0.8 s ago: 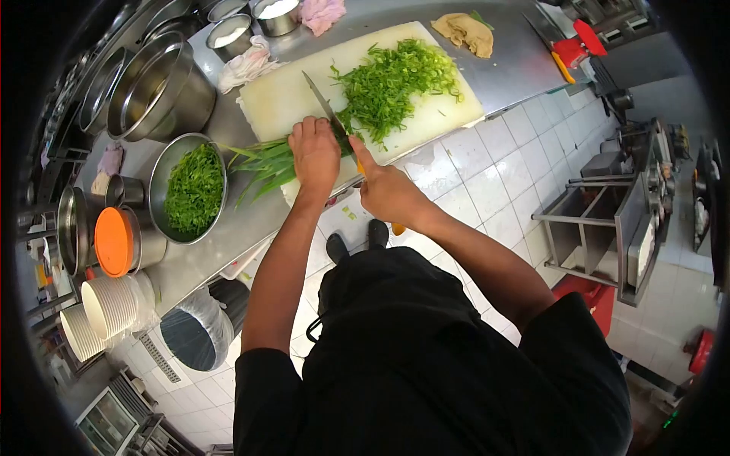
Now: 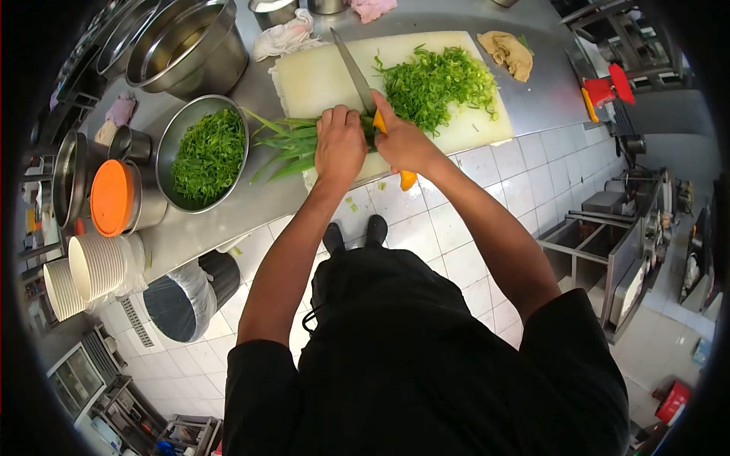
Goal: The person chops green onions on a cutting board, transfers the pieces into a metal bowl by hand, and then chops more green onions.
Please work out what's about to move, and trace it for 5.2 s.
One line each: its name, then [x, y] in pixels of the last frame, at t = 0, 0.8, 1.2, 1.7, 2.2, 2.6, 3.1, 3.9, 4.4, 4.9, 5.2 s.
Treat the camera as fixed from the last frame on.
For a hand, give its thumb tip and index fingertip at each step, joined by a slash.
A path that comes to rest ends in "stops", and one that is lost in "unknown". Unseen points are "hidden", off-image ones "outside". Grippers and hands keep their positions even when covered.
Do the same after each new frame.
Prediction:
knife with orange handle: [372, 111] [386, 135] [378, 143] [374, 116] [386, 112] [388, 110] [392, 109] [387, 142] [379, 157] [378, 154] [370, 116]
left hand: [356, 126]/[358, 115] [355, 125]/[355, 117] [355, 126]/[354, 118] [354, 124]/[356, 120] [367, 120]/[369, 104] [359, 111]/[363, 100] [370, 115]/[372, 104] [352, 132]/[354, 123] [347, 129]/[349, 118] [349, 126]/[349, 119] [348, 123]/[347, 115]
right hand: [382, 138]/[379, 94] [404, 172]/[395, 122] [389, 182]/[387, 129] [384, 152]/[382, 104] [400, 150]/[391, 101] [402, 146]/[394, 97] [403, 145]/[395, 97] [402, 179]/[395, 128] [387, 195]/[389, 144] [388, 197]/[389, 147] [371, 147]/[378, 95]

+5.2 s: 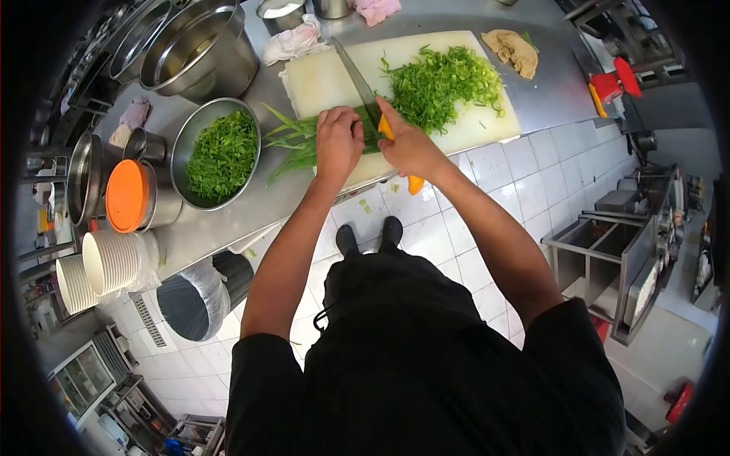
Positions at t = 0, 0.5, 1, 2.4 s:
knife with orange handle: [378, 115] [372, 103] [372, 101] [380, 133]
left hand: [357, 122]/[356, 115] [358, 128]/[358, 117] [363, 141]/[362, 129] [354, 126]/[356, 124]
right hand: [380, 145]/[385, 95] [375, 145]/[383, 92] [375, 141]/[386, 100] [394, 164]/[386, 116]

